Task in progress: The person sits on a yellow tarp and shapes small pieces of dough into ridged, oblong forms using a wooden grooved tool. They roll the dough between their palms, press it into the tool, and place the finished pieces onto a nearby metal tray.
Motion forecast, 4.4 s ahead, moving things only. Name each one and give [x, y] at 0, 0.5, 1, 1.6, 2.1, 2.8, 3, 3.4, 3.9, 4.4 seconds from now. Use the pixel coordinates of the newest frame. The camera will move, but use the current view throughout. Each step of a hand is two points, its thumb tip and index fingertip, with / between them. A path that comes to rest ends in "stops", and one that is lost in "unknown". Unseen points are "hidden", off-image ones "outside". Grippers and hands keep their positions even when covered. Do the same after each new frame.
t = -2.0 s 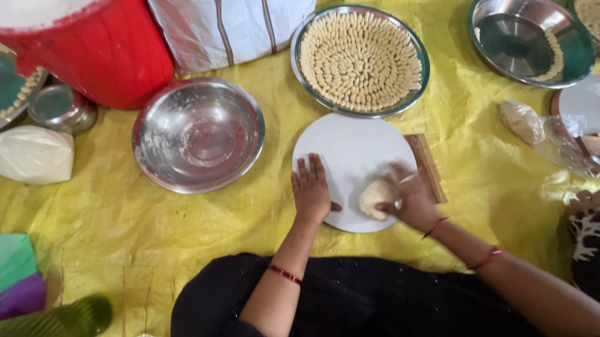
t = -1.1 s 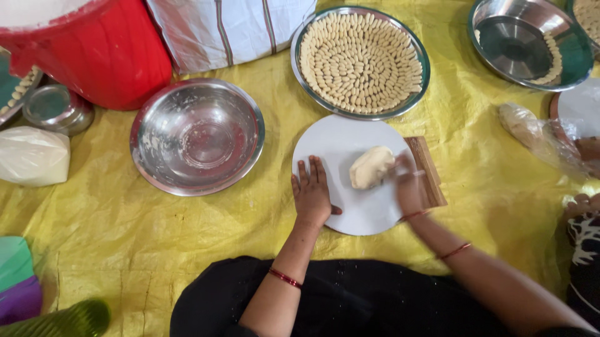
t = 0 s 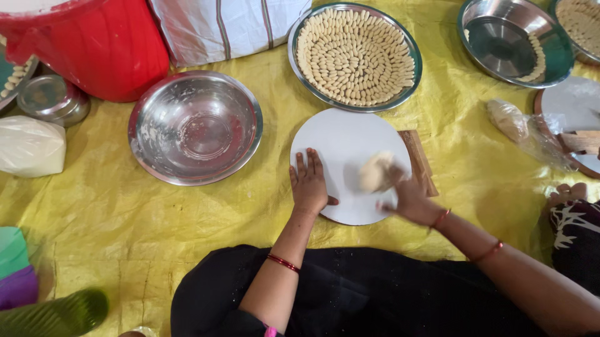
large lump of dough: [376, 173] [358, 170] [369, 179] [335, 148] [410, 190] [340, 152] [376, 172] [353, 147] [350, 167] [332, 153]
right hand: [378, 198]/[386, 161] [345, 175]/[356, 163] [359, 203]/[363, 182] [329, 152]/[328, 134] [406, 201]/[413, 188] [334, 155]/[337, 140] [391, 173]/[394, 169] [341, 152]/[351, 131] [345, 212]/[343, 179] [321, 154]/[334, 143]

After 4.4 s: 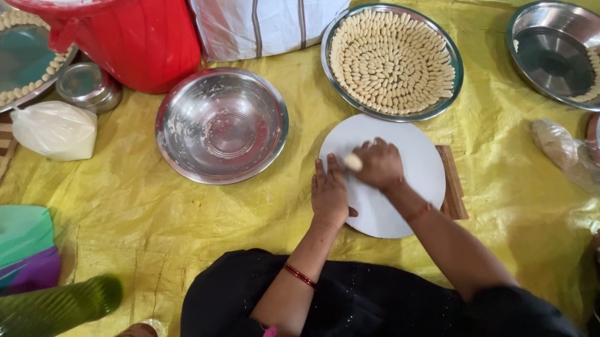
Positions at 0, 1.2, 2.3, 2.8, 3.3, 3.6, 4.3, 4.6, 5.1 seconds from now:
large lump of dough: [354, 162] [385, 209] [371, 215] [362, 170] [367, 160] [371, 165] [378, 154] [388, 192] [378, 156]
left hand: [353, 213]/[333, 156] [338, 222]/[311, 185] [349, 231]/[342, 199] [346, 230]/[330, 187] [348, 226]/[324, 182] [348, 226]/[323, 180] [349, 226]/[324, 179] [354, 230]/[324, 180] [352, 231]/[324, 180]
right hand: [343, 164]/[357, 153] [443, 193]/[490, 164] [369, 230]/[380, 201] [358, 184]/[372, 166] [366, 138]/[386, 116] [347, 170]/[354, 131] [336, 134]/[349, 94] [351, 224]/[351, 189] [328, 140]/[342, 104]

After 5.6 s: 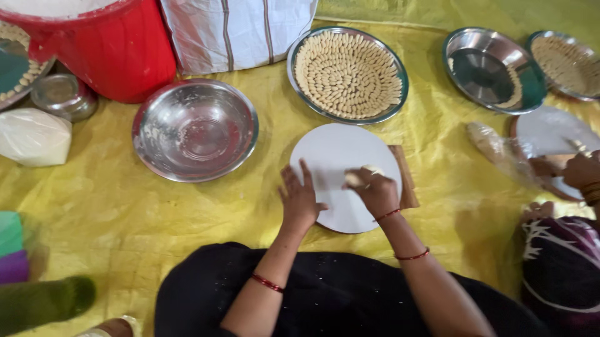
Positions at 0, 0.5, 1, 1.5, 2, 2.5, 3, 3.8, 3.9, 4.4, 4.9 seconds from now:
large lump of dough: [357, 178] [361, 207] [370, 205] [367, 209] [365, 210] [346, 189] [349, 181] [375, 198] [359, 214] [365, 198] [354, 189]
left hand: [330, 207]/[301, 162] [361, 231]/[351, 201] [335, 167]/[333, 139] [393, 159]/[367, 122] [413, 196]/[393, 161] [387, 147]/[371, 115] [387, 153]/[377, 124] [369, 164]/[357, 138] [356, 141]/[345, 117] [367, 177]/[362, 153] [332, 200]/[346, 168]
right hand: [347, 185]/[351, 172] [376, 161]/[366, 171] [359, 177]/[347, 160] [405, 168]/[381, 143] [426, 157]/[422, 135] [425, 184]/[398, 141] [421, 165]/[372, 147] [409, 174]/[378, 138] [405, 180]/[372, 141] [387, 165]/[369, 144] [410, 194]/[412, 185]

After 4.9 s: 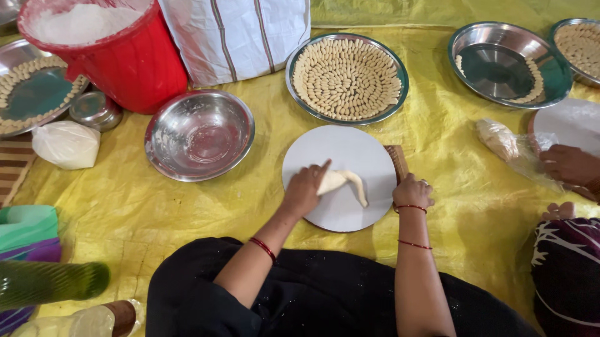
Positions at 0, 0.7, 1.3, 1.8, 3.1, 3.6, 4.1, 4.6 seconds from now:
large lump of dough: [336, 181] [302, 177] [294, 175] [284, 171] [285, 181] stops
grooved wooden tool: [399, 168] [407, 169] [359, 171] [350, 176] [308, 158] stops
left hand: [315, 193]/[327, 160] [346, 176]/[348, 170] [309, 177]/[314, 177] [305, 162]/[312, 164] [318, 169]/[319, 182] [323, 173]/[323, 184] [323, 178]/[317, 188] [314, 163]/[314, 176]
right hand: [404, 188]/[409, 178] [409, 190]/[419, 187] [369, 192]/[375, 185] [362, 195]/[375, 163] [314, 171]/[317, 168] [341, 181]/[340, 179] [322, 181]/[326, 178] [368, 173]/[367, 174]

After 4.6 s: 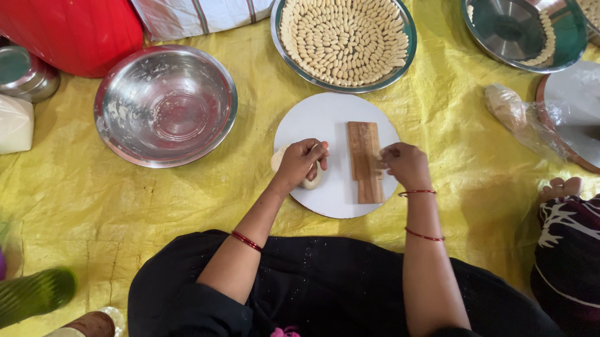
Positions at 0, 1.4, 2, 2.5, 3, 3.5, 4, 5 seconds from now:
left hand: [325, 144]/[324, 158] [328, 154]/[334, 153] [330, 158]/[323, 170] [320, 142]/[321, 158] [325, 149]/[327, 137] [329, 156]/[329, 148] [330, 163]/[326, 174] [323, 147]/[325, 162]
right hand: [382, 152]/[380, 152] [328, 160]/[327, 150] [330, 163]/[330, 158] [405, 133]/[393, 145] [368, 148]/[367, 137] [328, 159]/[328, 150] [336, 163]/[328, 156] [368, 144]/[369, 143]

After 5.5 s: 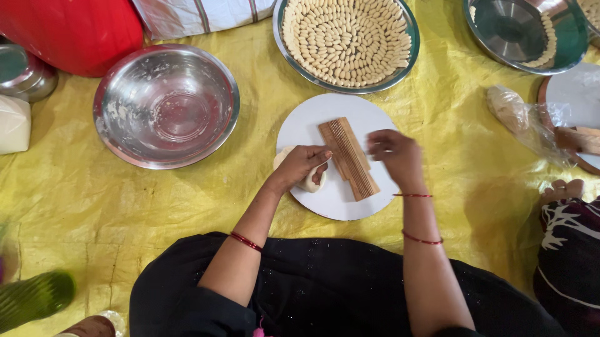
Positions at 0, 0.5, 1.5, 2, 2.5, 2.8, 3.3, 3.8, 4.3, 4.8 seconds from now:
large lump of dough: [287, 163] [286, 163] [294, 176] stops
small dough piece: hidden hidden [371, 141] hidden hidden hidden hidden [328, 191] [323, 192] hidden
left hand: [331, 153]/[335, 152] [330, 159]/[323, 131] [295, 130]/[305, 113] [322, 151]/[356, 137] [302, 151]/[338, 132] [318, 168]/[361, 136] [319, 154]/[360, 148] [304, 147]/[350, 152] [296, 141]/[355, 130] [330, 161]/[366, 149]
right hand: [371, 149]/[369, 139] [330, 163]/[330, 155] [368, 144]/[364, 137] [326, 154]/[348, 118] [289, 193]/[306, 139] [281, 215]/[295, 144] [282, 225]/[291, 152] [334, 192]/[321, 128] [323, 199]/[325, 171] [302, 208]/[314, 142]

